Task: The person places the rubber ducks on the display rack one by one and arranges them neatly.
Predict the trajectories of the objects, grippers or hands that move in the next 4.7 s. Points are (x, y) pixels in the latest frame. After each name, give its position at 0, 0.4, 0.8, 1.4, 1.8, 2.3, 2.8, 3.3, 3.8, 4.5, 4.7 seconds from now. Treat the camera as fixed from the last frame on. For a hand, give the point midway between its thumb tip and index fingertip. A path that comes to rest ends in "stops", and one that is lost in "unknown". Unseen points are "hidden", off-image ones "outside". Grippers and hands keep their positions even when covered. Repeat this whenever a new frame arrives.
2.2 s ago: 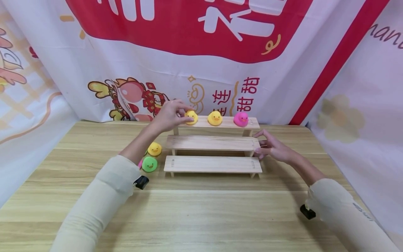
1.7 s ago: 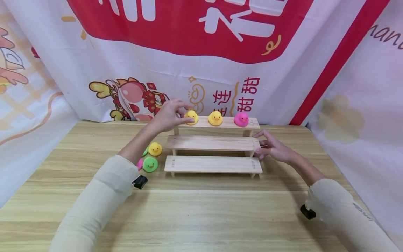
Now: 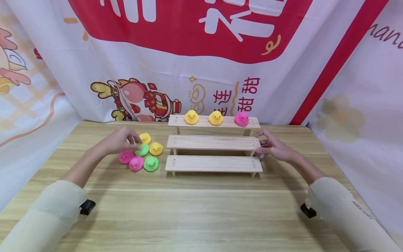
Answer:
green rubber duck: (142, 150) (142, 150) (142, 149) (142, 147) (143, 144) (145, 142) (150, 141) (153, 139) (161, 138) (169, 137) (175, 137)
left hand: (140, 147) (138, 149) (138, 149) (140, 147) (142, 143) (144, 140) (149, 139) (152, 137) (159, 135) (168, 136) (173, 136)

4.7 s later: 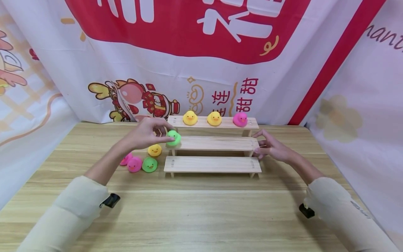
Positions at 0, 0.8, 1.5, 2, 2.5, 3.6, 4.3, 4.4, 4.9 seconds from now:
green rubber duck: (173, 138) (192, 139) (213, 141) (226, 142) (235, 142) (241, 141) stops
left hand: (171, 137) (191, 138) (213, 140) (226, 141) (235, 141) (243, 141) (243, 139) (242, 139) (223, 142)

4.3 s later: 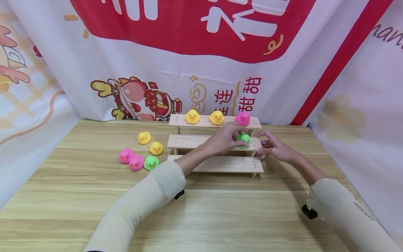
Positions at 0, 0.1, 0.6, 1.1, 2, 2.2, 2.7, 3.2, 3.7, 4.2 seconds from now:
left hand: (245, 139) (244, 139) (226, 141) (204, 143) (170, 138) (162, 139) (154, 144) (155, 147) (155, 147) (154, 140)

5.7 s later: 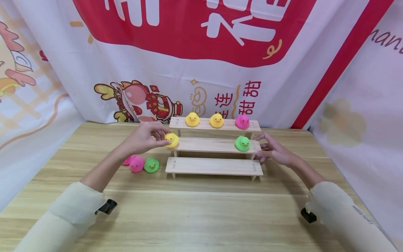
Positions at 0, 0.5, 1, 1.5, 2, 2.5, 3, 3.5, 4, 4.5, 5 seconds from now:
yellow rubber duck: (171, 141) (184, 142) (194, 143) (202, 143) (209, 144) (215, 144) stops
left hand: (168, 139) (182, 141) (192, 141) (200, 141) (207, 142) (214, 142) (218, 142) (218, 143) (216, 141) (196, 140) (172, 139)

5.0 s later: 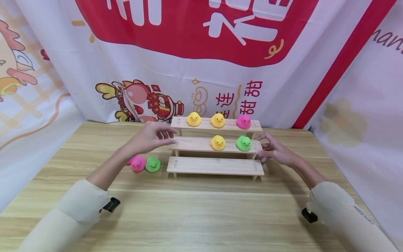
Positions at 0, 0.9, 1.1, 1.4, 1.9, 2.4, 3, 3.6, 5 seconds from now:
pink rubber duck: (129, 162) (129, 162) (129, 162) (129, 162) (130, 157) (129, 156) (132, 146) (142, 141) (165, 139)
left hand: (173, 138) (136, 147) (131, 151) (128, 155) (128, 156) (128, 154) (130, 145) (141, 140) (163, 137)

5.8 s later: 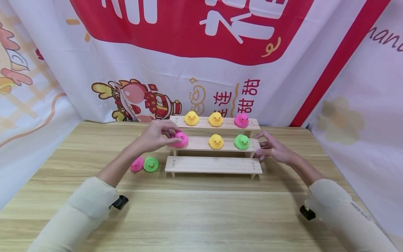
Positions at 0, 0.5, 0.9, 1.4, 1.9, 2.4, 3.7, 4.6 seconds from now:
pink rubber duck: (181, 140) (187, 141) (189, 141) stops
left hand: (179, 137) (186, 139) (188, 140) (189, 140) (190, 140) (188, 138) (150, 160) (152, 161)

